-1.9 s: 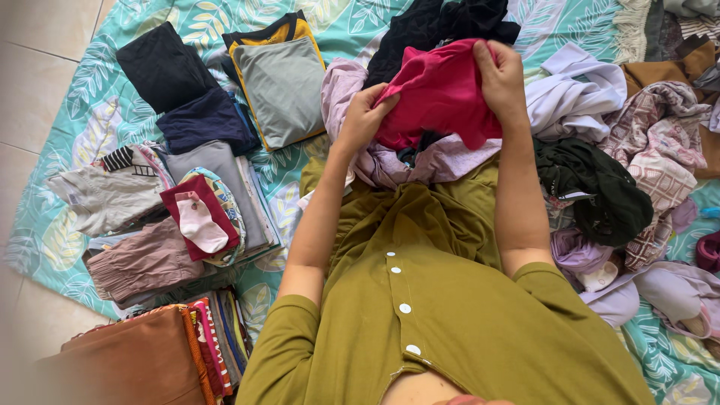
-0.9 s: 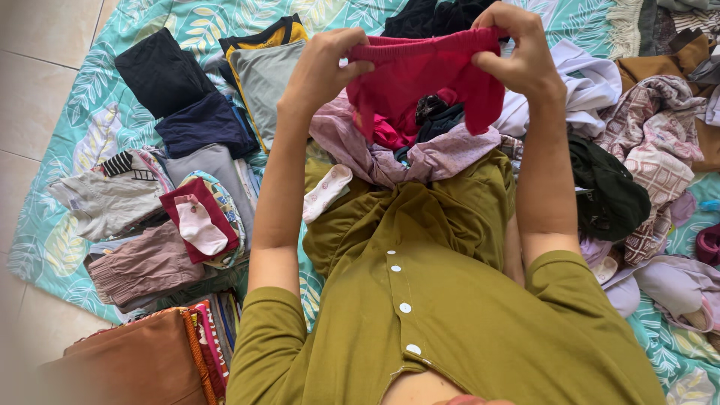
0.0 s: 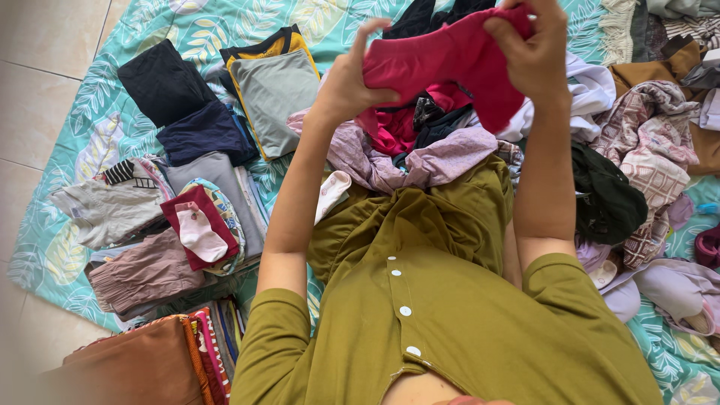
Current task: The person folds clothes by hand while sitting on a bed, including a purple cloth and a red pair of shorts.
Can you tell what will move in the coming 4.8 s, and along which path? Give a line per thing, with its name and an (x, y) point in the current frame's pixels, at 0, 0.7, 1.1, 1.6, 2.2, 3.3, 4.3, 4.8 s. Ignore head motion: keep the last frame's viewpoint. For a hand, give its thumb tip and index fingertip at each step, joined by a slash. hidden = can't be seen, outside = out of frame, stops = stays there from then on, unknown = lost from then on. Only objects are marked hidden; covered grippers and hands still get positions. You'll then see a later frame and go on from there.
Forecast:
red shorts with yellow lettering: (444, 62) (457, 75) (418, 100) (420, 104) (444, 109) (389, 128) (453, 139) (431, 143)
left hand: (386, 89)/(378, 34) (347, 102)/(337, 104) (368, 109)/(371, 93) (379, 115)/(383, 95) (375, 132)/(381, 122) (356, 135)/(366, 103) (391, 132)/(395, 146) (383, 133)/(389, 136)
right hand: (490, 22)/(503, 15) (551, 20)/(562, 2) (449, 81)/(475, 30) (424, 93)/(433, 85) (538, 29)/(520, 25) (437, 113)/(431, 103) (469, 115)/(470, 115) (470, 111)/(463, 121)

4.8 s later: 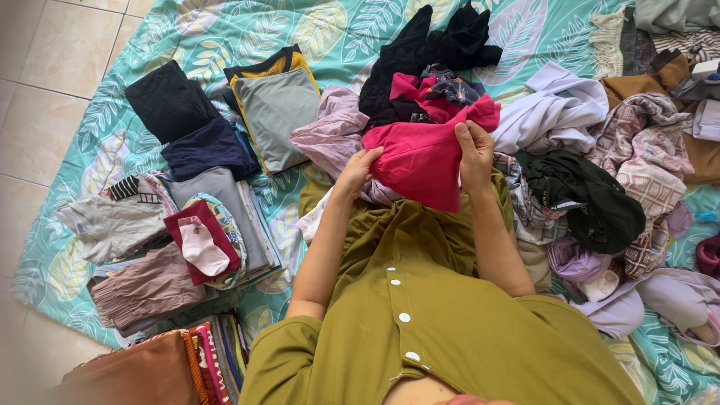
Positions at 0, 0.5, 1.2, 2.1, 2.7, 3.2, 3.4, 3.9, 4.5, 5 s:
red shorts with yellow lettering: (425, 158) (421, 146) (382, 165) (383, 163) (399, 143) (407, 127) (416, 116) (384, 152) (408, 151) (420, 136)
left hand: (379, 149)/(385, 152) (384, 158)/(366, 120) (363, 171)/(366, 126) (353, 170)/(351, 124) (338, 154)/(331, 104) (340, 144)/(330, 93) (339, 120)/(333, 84) (393, 134)/(405, 113) (383, 159)/(366, 150) (356, 133)/(364, 131)
right hand: (459, 126)/(454, 136) (458, 134)/(469, 107) (434, 149)/(430, 156) (451, 147)/(436, 140) (471, 127)/(469, 99) (471, 140)/(483, 82) (477, 134)/(502, 62) (412, 132)/(404, 98) (451, 136)/(459, 123) (454, 121)/(470, 108)

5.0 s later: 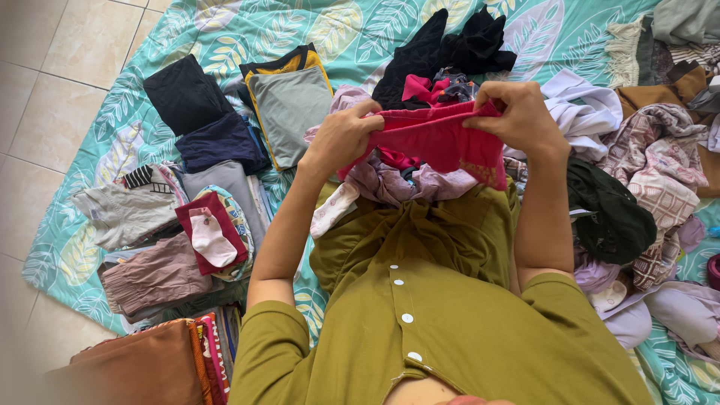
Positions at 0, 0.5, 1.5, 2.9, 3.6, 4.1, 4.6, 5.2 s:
red shorts with yellow lettering: (433, 137) (426, 132) (426, 137) (418, 120) (438, 137) (464, 137) (474, 133) (481, 158)
left hand: (370, 131)/(377, 129) (368, 127)/(377, 106) (352, 98)/(366, 94) (427, 130)/(416, 103) (399, 153)/(405, 130) (412, 177)/(410, 163) (412, 172)/(412, 148) (430, 210)/(428, 172)
right hand: (468, 124)/(485, 112) (468, 115)/(496, 106) (469, 149)/(493, 137) (428, 116)/(430, 97) (467, 116)/(461, 97) (511, 98)/(500, 87) (529, 109)/(514, 100) (529, 116)/(517, 108)

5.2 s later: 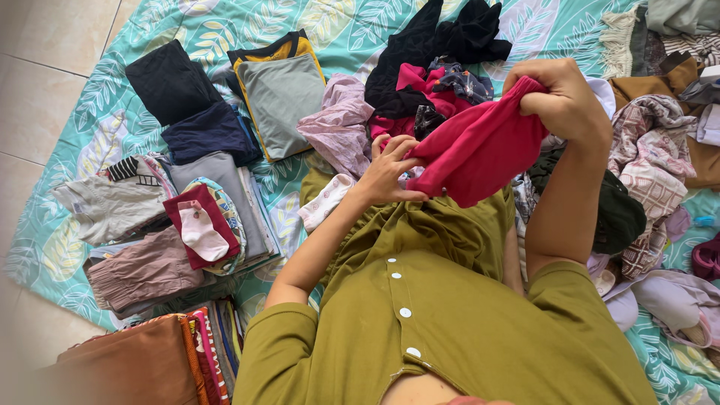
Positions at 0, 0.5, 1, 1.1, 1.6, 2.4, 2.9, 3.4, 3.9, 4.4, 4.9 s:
red shorts with yellow lettering: (478, 149) (471, 138) (426, 137) (420, 139) (437, 112) (444, 166) (441, 166) (442, 165) (448, 165) (418, 165) (413, 165)
left hand: (426, 202)/(424, 164) (410, 170)/(403, 153) (384, 140)/(359, 145) (380, 140)/(352, 143) (387, 146)/(382, 137) (417, 184)/(417, 164) (398, 149)/(394, 138) (401, 133)/(395, 128) (453, 209)/(448, 177) (406, 210)/(398, 189) (396, 197)/(400, 189)
right hand: (527, 105)/(515, 97) (525, 96)/(519, 95) (505, 100)/(487, 93) (495, 98)/(480, 94) (502, 104)/(499, 100) (492, 166)/(511, 161) (485, 173)/(500, 154) (486, 172)/(503, 158) (486, 155)/(509, 151) (400, 193)/(403, 168) (407, 202)/(407, 167)

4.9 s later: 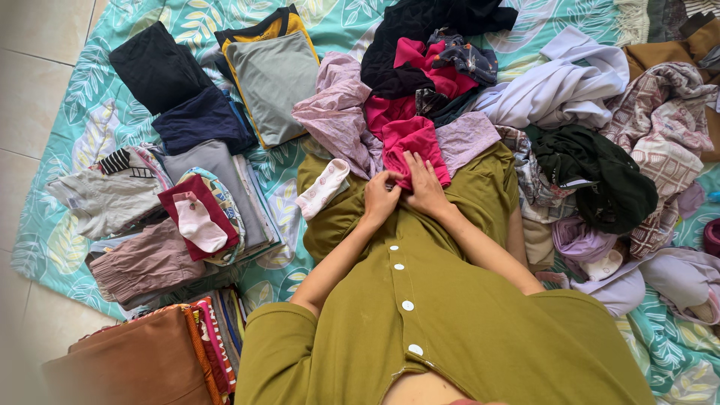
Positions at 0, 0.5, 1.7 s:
red shorts with yellow lettering: (414, 152) (426, 138) (248, 136)
left hand: (397, 185)/(401, 177) (394, 144)/(379, 127) (228, 155)/(196, 142)
right hand: (408, 190)/(407, 154) (459, 126)/(439, 124) (275, 133)/(267, 121)

